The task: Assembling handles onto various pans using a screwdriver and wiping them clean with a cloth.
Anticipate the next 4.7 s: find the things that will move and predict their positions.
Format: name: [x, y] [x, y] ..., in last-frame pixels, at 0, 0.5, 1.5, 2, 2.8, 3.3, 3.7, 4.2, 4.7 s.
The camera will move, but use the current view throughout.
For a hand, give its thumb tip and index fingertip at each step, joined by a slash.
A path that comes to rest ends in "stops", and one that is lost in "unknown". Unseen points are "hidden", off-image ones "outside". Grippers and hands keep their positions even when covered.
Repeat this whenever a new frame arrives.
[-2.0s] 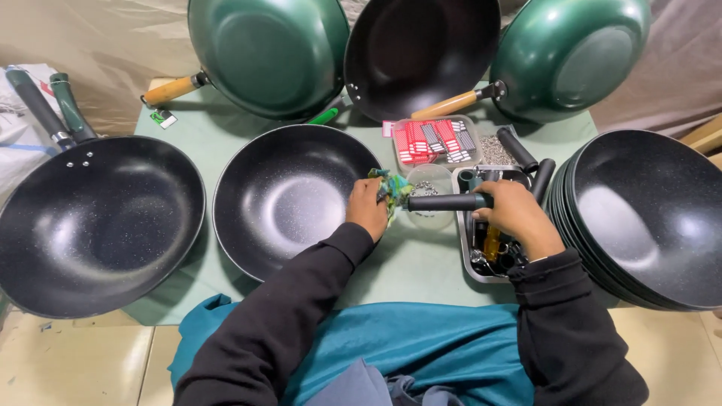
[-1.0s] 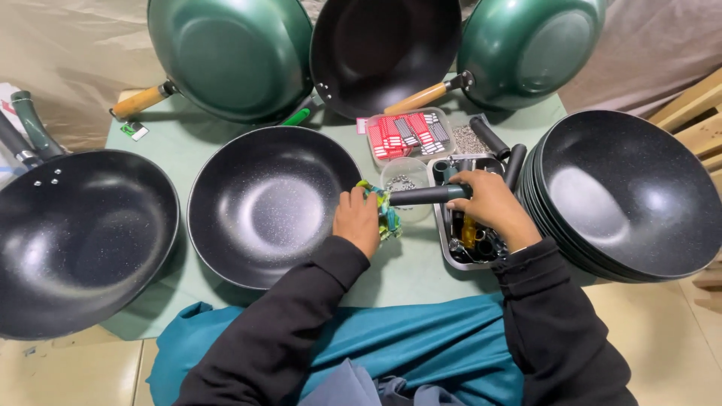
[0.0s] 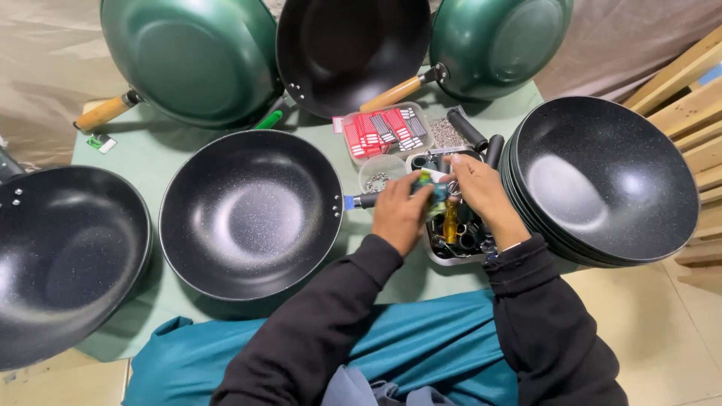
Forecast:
green, yellow and blue patterned cloth: [432, 193] [397, 191] [375, 197] [449, 181] [377, 199] [455, 185] [389, 198] [388, 198] [428, 193]
left hand: [428, 197]/[430, 185] [403, 202]/[396, 180] [379, 205]/[371, 184] [458, 193]/[461, 178] [380, 207]/[372, 187] [456, 195]/[458, 174] [387, 200]/[383, 188] [389, 201]/[383, 189] [419, 192]/[425, 179]

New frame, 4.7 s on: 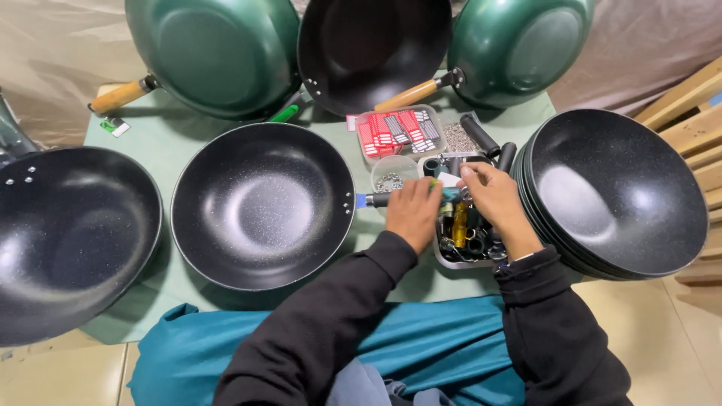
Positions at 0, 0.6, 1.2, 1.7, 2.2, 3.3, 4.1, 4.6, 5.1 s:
green wok with black interior and black handle: [263, 206] [266, 207] [270, 209] [271, 211] [272, 218] [264, 212] stops
green, yellow and blue patterned cloth: [443, 195] [360, 236] [220, 282] [198, 237] [181, 200] [216, 212] [321, 221] [305, 263] [319, 265]
left hand: [434, 194]/[440, 181] [357, 235]/[361, 222] [219, 286]/[218, 262] [183, 228]/[181, 225] [212, 156]/[211, 161] [252, 228]/[244, 222] [320, 239]/[325, 222] [302, 272]/[305, 259] [306, 280]/[307, 259]
right hand: [463, 172]/[459, 169] [463, 184]/[463, 169] [467, 185]/[465, 168] [462, 186]/[459, 167] [459, 189]/[457, 171] [441, 193]/[440, 178] [419, 212]/[428, 185] [411, 220]/[408, 192] [397, 207]/[390, 187]

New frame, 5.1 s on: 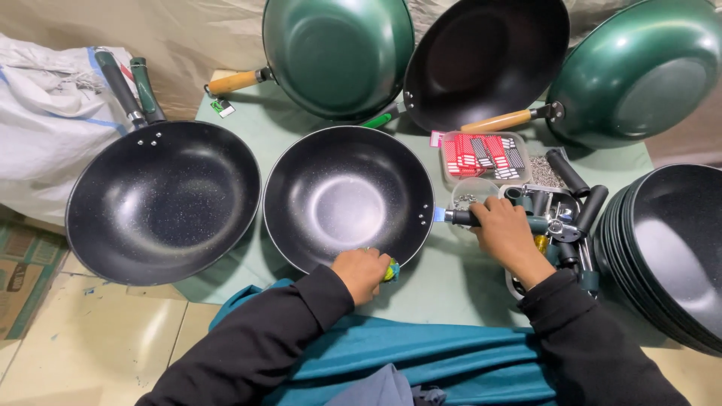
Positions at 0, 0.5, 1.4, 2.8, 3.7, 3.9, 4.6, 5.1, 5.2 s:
green wok with black interior and black handle: [349, 204] [344, 200] [369, 199] [366, 216] [364, 215] [366, 213] [365, 217] [367, 213] [367, 209]
green, yellow and blue patterned cloth: [389, 271] [383, 239] [425, 117] [354, 151] [418, 193] [431, 180] [308, 162] [311, 232] [323, 242]
left hand: [374, 282]/[378, 262] [367, 249]/[381, 224] [423, 127]/[426, 111] [361, 162]/[367, 141] [426, 228]/[443, 200] [437, 204]/[441, 183] [304, 164]/[298, 163] [324, 241]/[296, 231] [340, 261]/[309, 240]
right hand: [477, 230]/[474, 209] [519, 227]/[524, 213] [534, 254]/[523, 226] [516, 251]/[513, 227] [519, 248]/[517, 225] [520, 248]/[516, 224] [519, 249]/[515, 228] [520, 246]/[517, 226] [524, 244]/[519, 229]

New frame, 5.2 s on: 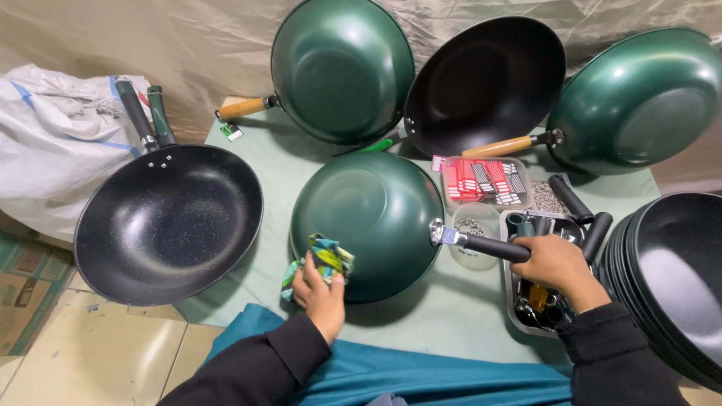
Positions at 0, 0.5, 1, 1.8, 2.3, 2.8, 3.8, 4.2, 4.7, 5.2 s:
green wok with black interior and black handle: [367, 228] [369, 223] [371, 224] [365, 245] [366, 242] [362, 239] [364, 238] [364, 237] stops
green, yellow and blue patterned cloth: [323, 259] [413, 232] [457, 192] [332, 167] [309, 232] [395, 234] [318, 189] [325, 248] [432, 227] [456, 222]
left hand: [338, 279]/[309, 257] [415, 274]/[436, 234] [454, 200]/[451, 185] [331, 173]/[321, 172] [310, 247]/[291, 226] [402, 280]/[412, 233] [320, 201]/[301, 193] [340, 267]/[321, 233] [432, 260]/[453, 232] [453, 237]/[471, 215]

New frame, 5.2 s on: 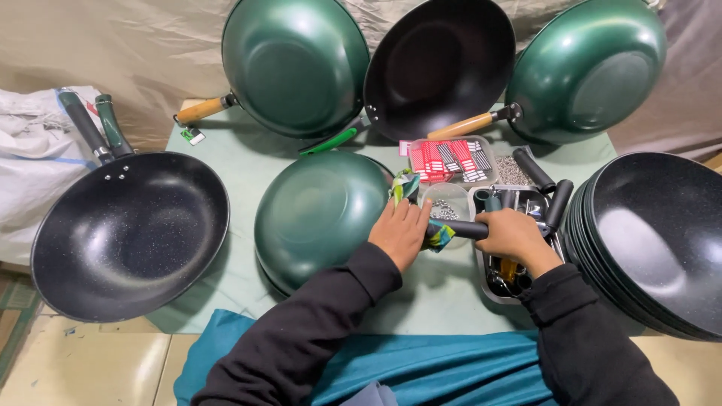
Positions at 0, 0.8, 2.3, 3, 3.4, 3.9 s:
green wok with black interior and black handle: [329, 228] [334, 216] [342, 238] [332, 237] [334, 237] [338, 237]
green, yellow and blue patterned cloth: [417, 206] [333, 270] [317, 152] [407, 203] [358, 199] [282, 236]
left hand: [417, 221]/[431, 198] [343, 306]/[354, 273] [305, 162]/[305, 166] [407, 235]/[410, 211] [368, 232]/[370, 194] [295, 251]/[268, 230]

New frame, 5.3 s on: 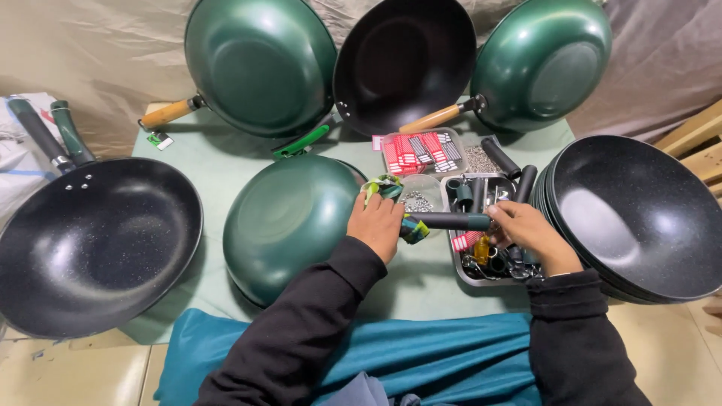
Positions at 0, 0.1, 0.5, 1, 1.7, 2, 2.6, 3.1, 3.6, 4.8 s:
green, yellow and blue patterned cloth: [393, 203] [394, 203] [400, 204] [473, 199] [400, 206] [451, 207] [440, 211] [383, 204] [466, 211] [410, 206]
left hand: [395, 217]/[395, 211] [394, 218]/[396, 212] [403, 217]/[412, 198] [492, 244]/[497, 197] [416, 239]/[417, 199] [457, 236]/[467, 200] [446, 234]/[456, 200] [388, 227]/[399, 198] [468, 232]/[482, 193] [420, 234]/[424, 199]
right hand: [492, 207]/[487, 217] [492, 212]/[484, 215] [494, 215]/[488, 211] [498, 211]/[487, 210] [494, 212]/[482, 210] [507, 192]/[484, 212] [509, 189]/[480, 212] [490, 197]/[479, 209] [502, 192]/[485, 208] [498, 192]/[479, 206]

